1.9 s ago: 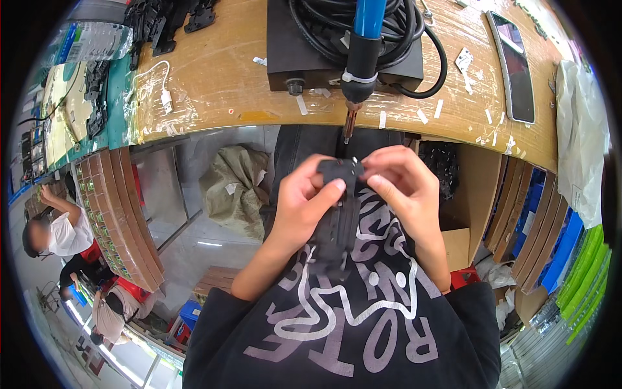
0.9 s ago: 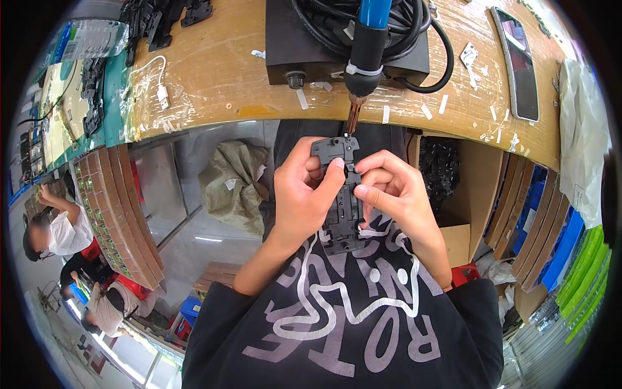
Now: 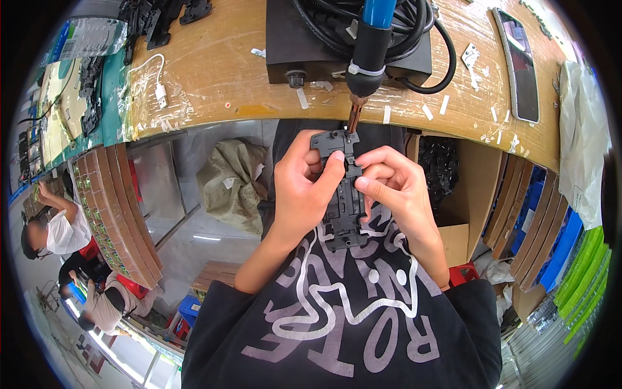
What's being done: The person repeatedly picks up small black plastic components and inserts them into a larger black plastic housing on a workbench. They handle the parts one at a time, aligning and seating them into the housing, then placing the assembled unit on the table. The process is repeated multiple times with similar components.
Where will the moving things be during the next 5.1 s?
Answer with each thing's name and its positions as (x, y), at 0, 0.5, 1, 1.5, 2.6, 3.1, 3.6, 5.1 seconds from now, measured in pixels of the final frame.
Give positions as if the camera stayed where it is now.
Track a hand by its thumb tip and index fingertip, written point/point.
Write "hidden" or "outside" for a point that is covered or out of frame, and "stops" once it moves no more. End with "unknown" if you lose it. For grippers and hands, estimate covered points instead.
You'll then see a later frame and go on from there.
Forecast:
black plastic toy car chassis: hidden hidden hidden hidden hidden (149, 7) (121, 29) (287, 255)
left hand: (340, 155)/(335, 141) (340, 155)/(336, 141) (340, 156)/(337, 140) (340, 152)/(337, 136) (161, 34)/(144, 20) (170, 18)/(152, 19) (106, 46)/(99, 50) (218, 258)/(266, 229)
right hand: (360, 182)/(358, 167) (362, 183)/(359, 167) (363, 183)/(359, 167) (362, 179)/(359, 163) (512, 177)/(514, 182) (531, 27)/(534, 28) (521, 10)/(522, 12) (390, 228)/(410, 209)

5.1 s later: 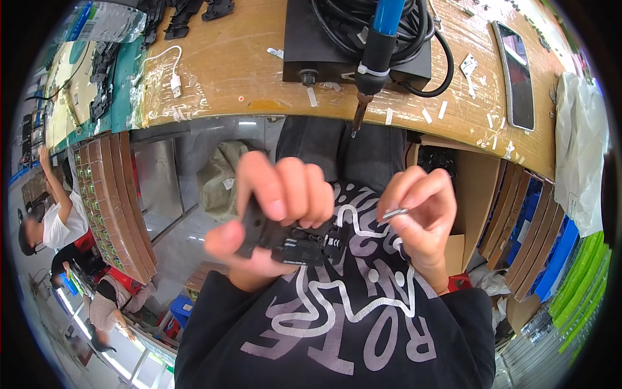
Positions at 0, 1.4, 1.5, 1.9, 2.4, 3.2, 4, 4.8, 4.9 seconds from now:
black plastic toy car chassis: (292, 236) (335, 261) (334, 264) (344, 257) (324, 263) (349, 199) (348, 197) stops
small silver metal part: (394, 214) (359, 248) (360, 252) (362, 250) hidden hidden hidden hidden hidden
left hand: (225, 235)/(273, 212) (223, 338)/(251, 336) (226, 340)/(249, 339) (230, 361)/(257, 347) (361, 222)/(379, 229) (346, 159)/(352, 161) (346, 157)/(349, 160) (341, 151)/(347, 153) (342, 152)/(348, 154)
right hand: (389, 222)/(408, 204) (362, 257)/(375, 241) (362, 260)/(376, 245) (366, 256)/(380, 241) (387, 225)/(387, 222) (365, 208)/(369, 182) (366, 205)/(369, 182) (363, 198)/(367, 176) (365, 198)/(368, 174)

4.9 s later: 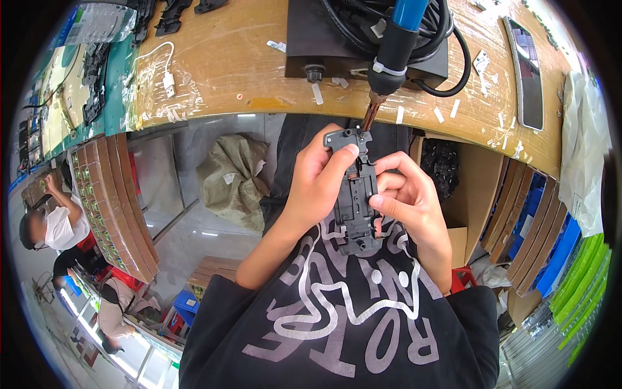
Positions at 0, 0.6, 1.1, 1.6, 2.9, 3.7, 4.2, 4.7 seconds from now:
black plastic toy car chassis: hidden hidden hidden hidden (146, 9) (194, 114) (300, 194) (343, 217)
left hand: (350, 149)/(356, 151) (349, 144)/(355, 148) (350, 142)/(356, 147) (349, 141)/(356, 143) (145, 21)/(136, 20) (138, 152)/(150, 118) (260, 206)/(215, 148) (357, 218)/(350, 189)
right hand: (374, 198)/(376, 173) (374, 196)/(377, 172) (373, 194)/(375, 172) (373, 192)/(375, 170) (581, 120)/(584, 121) outside outside (543, 71)/(545, 62)

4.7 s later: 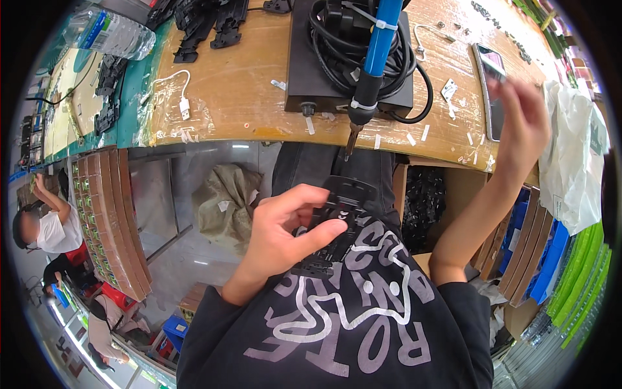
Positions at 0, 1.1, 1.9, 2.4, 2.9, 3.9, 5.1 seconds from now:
black plastic toy car chassis: (330, 226) (352, 232) (330, 254) (330, 235) (335, 211) stops
small silver metal part: (493, 68) (376, 216) (369, 218) hidden hidden hidden hidden
left hand: (342, 225)/(336, 202) (363, 240)/(363, 220) (352, 236)/(349, 228) (345, 204)/(357, 201) (334, 185)/(340, 174) (335, 184)/(343, 174) (334, 180)/(340, 169)
right hand: (502, 87)/(505, 79) (387, 217)/(395, 198) (377, 221)/(377, 211) (363, 196)/(359, 185) (349, 212)/(350, 193) (353, 209)/(354, 192) (351, 204)/(351, 187)

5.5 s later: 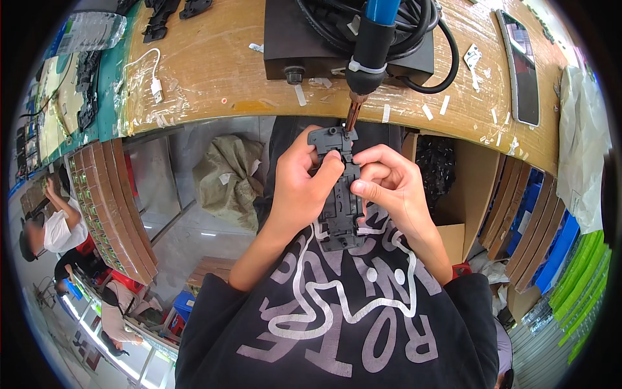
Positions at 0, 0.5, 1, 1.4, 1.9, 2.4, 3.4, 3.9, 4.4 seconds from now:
black plastic toy car chassis: (161, 18) (161, 18) (161, 18) (161, 18) (161, 18) (161, 18) (129, 36) (173, 138) (317, 211)
left hand: (338, 154)/(340, 144) (339, 151)/(340, 142) (340, 152)/(341, 143) (338, 151)/(340, 141) (267, 163)/(269, 156) (158, 35)/(142, 27) (89, 55)/(101, 54) (95, 126)/(124, 110) (248, 203)/(233, 188)

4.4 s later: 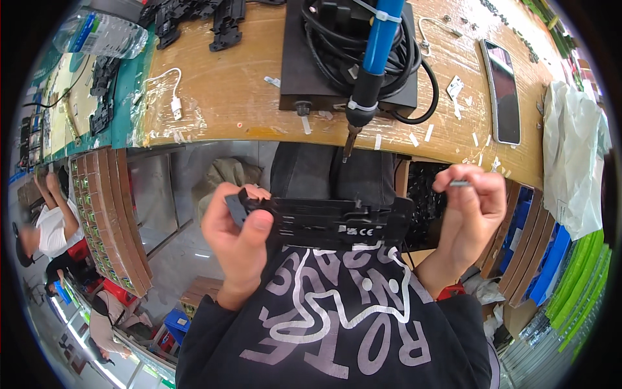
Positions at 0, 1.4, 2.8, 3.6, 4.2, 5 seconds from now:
black plastic toy car chassis: (321, 222) (337, 235) (338, 217) (340, 217) (340, 214) (338, 211)
small silver metal part: (460, 183) (400, 211) hidden hidden hidden hidden
left hand: (263, 211)/(246, 200) (271, 274)/(274, 236) (339, 185)/(338, 175) (339, 182)/(340, 172) (339, 180)/(338, 170) (338, 175)/(337, 164)
right hand: (466, 189)/(475, 179) (401, 214)/(417, 207) (357, 224)/(356, 192) (360, 217)/(356, 191) (358, 214)/(354, 189) (359, 208)/(354, 184)

